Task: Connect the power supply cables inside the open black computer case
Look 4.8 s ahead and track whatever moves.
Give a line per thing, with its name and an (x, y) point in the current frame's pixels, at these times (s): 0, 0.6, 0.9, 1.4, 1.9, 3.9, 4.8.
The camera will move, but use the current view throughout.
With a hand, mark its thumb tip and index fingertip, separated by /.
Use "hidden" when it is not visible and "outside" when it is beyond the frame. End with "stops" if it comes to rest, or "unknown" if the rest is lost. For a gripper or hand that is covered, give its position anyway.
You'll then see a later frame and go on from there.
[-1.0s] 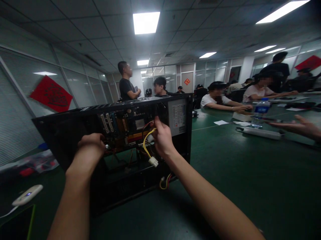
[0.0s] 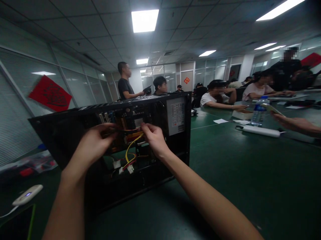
thin yellow and red power cables with white connector: (130, 145) (122, 152) (126, 142) (136, 152) (123, 150) (127, 134) (141, 151)
left hand: (119, 134)/(120, 129) (116, 130)/(116, 132) (132, 132)/(132, 133) (113, 139)/(114, 138) (116, 156)/(119, 154) unknown
right hand: (141, 123)/(140, 133) (129, 145)/(126, 132) (131, 137)/(132, 134) (133, 143)/(129, 137) (133, 159)/(123, 153) (139, 131)/(137, 131) (155, 159)/(153, 160)

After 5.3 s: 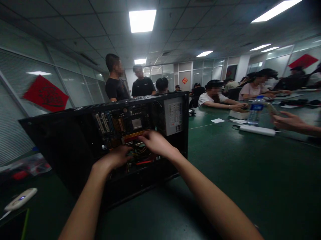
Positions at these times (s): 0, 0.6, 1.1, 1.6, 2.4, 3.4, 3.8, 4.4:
thin yellow and red power cables with white connector: (136, 152) (136, 161) hidden hidden (131, 162) stops
thick multicolored power cable with black connector: (145, 161) (150, 181) (154, 162) (155, 156) (157, 143) (153, 150) stops
left hand: (132, 158)/(136, 154) (131, 165)/(135, 162) unknown
right hand: (140, 139)/(142, 145) (145, 175)/(149, 168) (139, 202)/(138, 190) (127, 190)/(133, 182) (145, 117)/(142, 126) (134, 129)/(135, 138) (135, 143)/(130, 138) (138, 145)/(132, 136)

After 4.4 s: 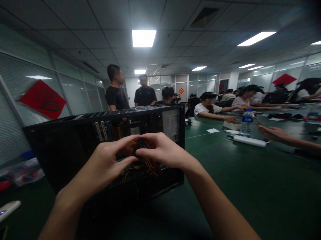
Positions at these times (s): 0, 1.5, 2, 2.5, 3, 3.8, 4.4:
thick multicolored power cable with black connector: (149, 159) (145, 158) (148, 165) (144, 162) (140, 164) (137, 165) (136, 165)
left hand: (136, 158)/(139, 136) (136, 162)/(139, 141) (137, 160)/(140, 142) (136, 151)/(138, 147) (133, 155)/(135, 156) (133, 156)/(133, 156) (134, 156)/(132, 159)
right hand: (136, 154)/(131, 144) (147, 147)/(136, 133) (141, 152)/(132, 151) (143, 148)/(138, 144) (147, 153)/(145, 151) (145, 158)/(144, 154) (144, 159)/(141, 158)

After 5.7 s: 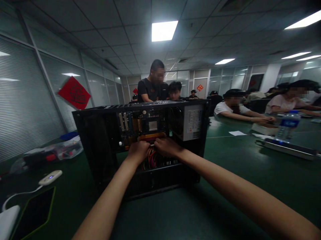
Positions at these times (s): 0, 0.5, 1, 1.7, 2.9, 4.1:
open black computer case: (141, 148) (141, 148) (141, 148) (141, 148) (141, 148) (161, 146)
thick multicolored power cable with black connector: (151, 157) (152, 158) (153, 159) (158, 157) (162, 156) (185, 153)
left hand: (150, 148)/(149, 151) (150, 148)/(149, 151) (152, 147)/(152, 148) (152, 147)/(151, 148) (151, 147)/(152, 147) (154, 182)/(147, 181)
right hand: (158, 147)/(157, 147) (158, 146)/(157, 145) (159, 145)/(157, 144) (158, 144)/(157, 143) (159, 148)/(158, 147) (189, 173)/(194, 170)

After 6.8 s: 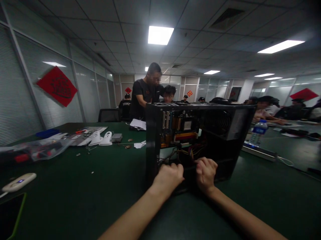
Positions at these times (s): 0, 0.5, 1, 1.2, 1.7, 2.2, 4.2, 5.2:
open black computer case: (193, 145) (151, 149) (134, 150) (133, 150) stops
thin yellow and red power cables with white connector: (186, 153) (186, 153) (186, 153) (186, 153) (137, 155) (141, 153) (133, 136) (129, 137)
left hand: (182, 179)/(176, 171) (139, 175)/(133, 174) (123, 172)/(114, 177) (120, 170)/(114, 177) (127, 158)/(121, 160) (140, 151)/(132, 158) (134, 130)/(130, 130) (129, 133)/(125, 135)
right hand: (199, 165)/(194, 165) (154, 172)/(153, 169) (135, 174)/(137, 170) (135, 174)/(137, 170) (137, 175)/(137, 169) (137, 176)/(137, 169) (138, 176)/(137, 169) (134, 173)/(137, 167)

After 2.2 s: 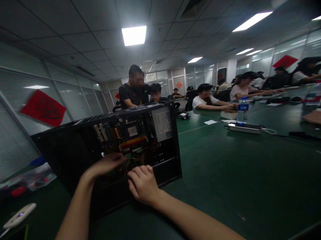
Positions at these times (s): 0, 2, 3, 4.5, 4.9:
thin yellow and red power cables with white connector: (129, 160) (115, 148) (111, 149) (115, 159) (129, 154)
thick multicolored power cable with black connector: (146, 154) (146, 154) (146, 154) (140, 143) (140, 142)
left hand: (127, 158)/(122, 166) (113, 142)/(112, 142) (109, 145)/(109, 147) (110, 160)/(111, 157) (129, 154)/(131, 145)
right hand: (129, 183)/(128, 176) (130, 183)/(128, 176) (124, 180)/(127, 174) (137, 130)/(133, 122) (135, 129)/(135, 122)

